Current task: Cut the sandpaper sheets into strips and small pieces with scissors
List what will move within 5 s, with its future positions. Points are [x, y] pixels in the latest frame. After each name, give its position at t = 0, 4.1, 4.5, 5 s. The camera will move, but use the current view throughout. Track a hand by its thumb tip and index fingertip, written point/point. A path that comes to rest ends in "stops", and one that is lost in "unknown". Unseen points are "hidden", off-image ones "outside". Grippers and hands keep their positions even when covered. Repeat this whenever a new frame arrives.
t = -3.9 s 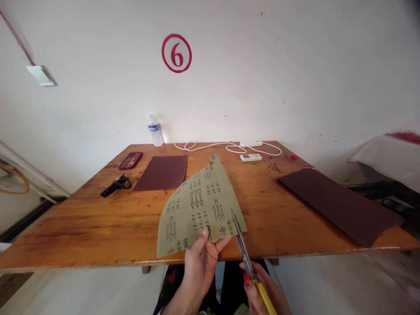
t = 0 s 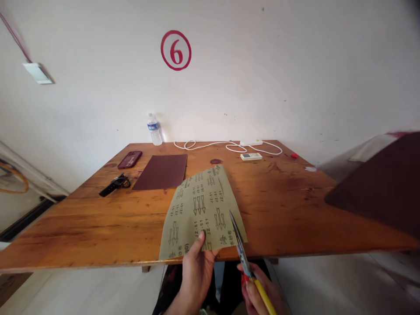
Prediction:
red and yellow scissors: [246, 267] [249, 259] [247, 255] [253, 253]
sandpaper sheet with printed green back: [200, 213] hidden [156, 180] [149, 188]
right hand: [244, 273]/[235, 270] [249, 261]/[237, 263] [252, 259]/[237, 256] [258, 255]/[243, 258]

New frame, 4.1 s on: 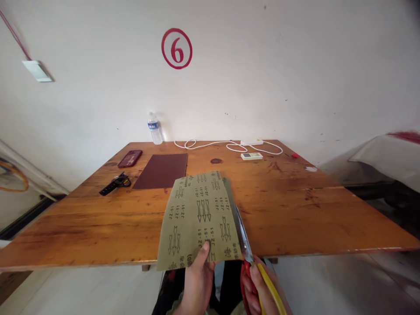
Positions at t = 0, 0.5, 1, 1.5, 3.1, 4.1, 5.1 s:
red and yellow scissors: [249, 259] [248, 254] [253, 253] [252, 253] [236, 204] [243, 204] [235, 218]
sandpaper sheet with printed green back: hidden [157, 179] [151, 187] stops
narrow sandpaper strip: hidden [231, 213] [231, 212] [225, 223] [217, 190] [213, 181] [197, 180]
right hand: [250, 261]/[237, 263] [253, 258]/[237, 256] [259, 255]/[243, 258] [252, 259]/[242, 261] [227, 206]/[229, 210] [230, 208]/[235, 205] [243, 214]/[227, 220]

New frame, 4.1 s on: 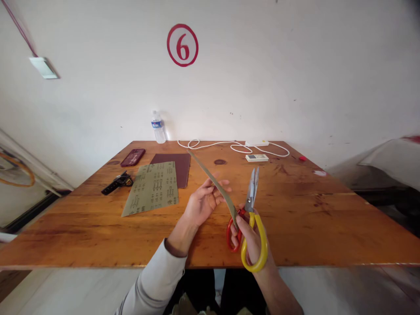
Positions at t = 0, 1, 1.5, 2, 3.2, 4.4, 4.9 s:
red and yellow scissors: [249, 210] [240, 225] [238, 234] [238, 239] stops
narrow sandpaper strip: [217, 185] [201, 183] [195, 179] [201, 185] stops
left hand: [216, 189]/[221, 178] [215, 184]/[209, 183] [213, 184]/[208, 179] [225, 194]/[223, 198] stops
right hand: [236, 215]/[241, 211] [250, 221]/[231, 226] [244, 241]/[230, 243] [248, 248]/[229, 243] [243, 248]/[228, 245] [243, 249]/[228, 245] [243, 253]/[227, 248]

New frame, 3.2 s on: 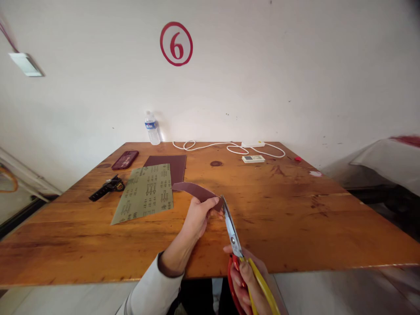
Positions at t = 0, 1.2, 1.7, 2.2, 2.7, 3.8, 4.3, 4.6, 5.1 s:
red and yellow scissors: [236, 248] [235, 248] [236, 249] [238, 251] [238, 253] hidden [240, 255] stops
right hand: [241, 257]/[225, 252] [241, 258]/[225, 252] [241, 262]/[225, 256] [242, 264]/[226, 259] [244, 268]/[225, 260] unknown

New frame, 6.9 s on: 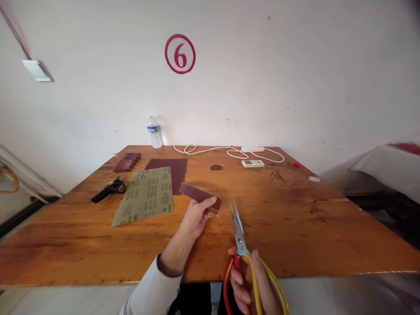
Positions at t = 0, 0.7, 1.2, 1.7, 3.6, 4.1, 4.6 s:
red and yellow scissors: [242, 250] [234, 260] [234, 263] hidden [233, 274] [237, 276] [241, 278]
narrow sandpaper strip: [199, 195] [198, 194] [198, 195] [205, 205] [192, 222] [194, 222] [202, 223]
left hand: [219, 198]/[217, 201] [217, 195]/[214, 198] [218, 197]/[214, 199] [226, 210]/[223, 211] [214, 219]/[210, 221] [218, 218]/[211, 217] [227, 224]/[221, 223]
right hand: [254, 250]/[231, 253] [244, 254]/[225, 268] [242, 256]/[222, 275] unknown

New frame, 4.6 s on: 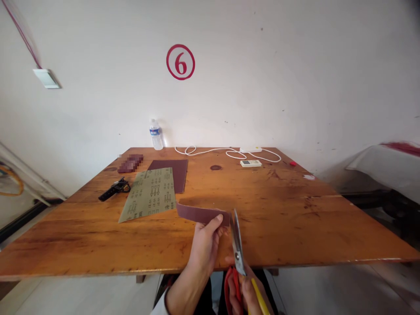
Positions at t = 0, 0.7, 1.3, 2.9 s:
red and yellow scissors: [240, 265] [255, 244] [259, 238] [245, 241]
narrow sandpaper strip: [203, 215] [217, 231] [212, 232] [198, 207]
left hand: [226, 215]/[221, 215] [223, 225]/[222, 217] [221, 228]/[220, 222] [224, 207]/[220, 212]
right hand: [246, 274]/[226, 263] [240, 250]/[243, 240] [245, 244]/[246, 233] [236, 250]/[230, 239]

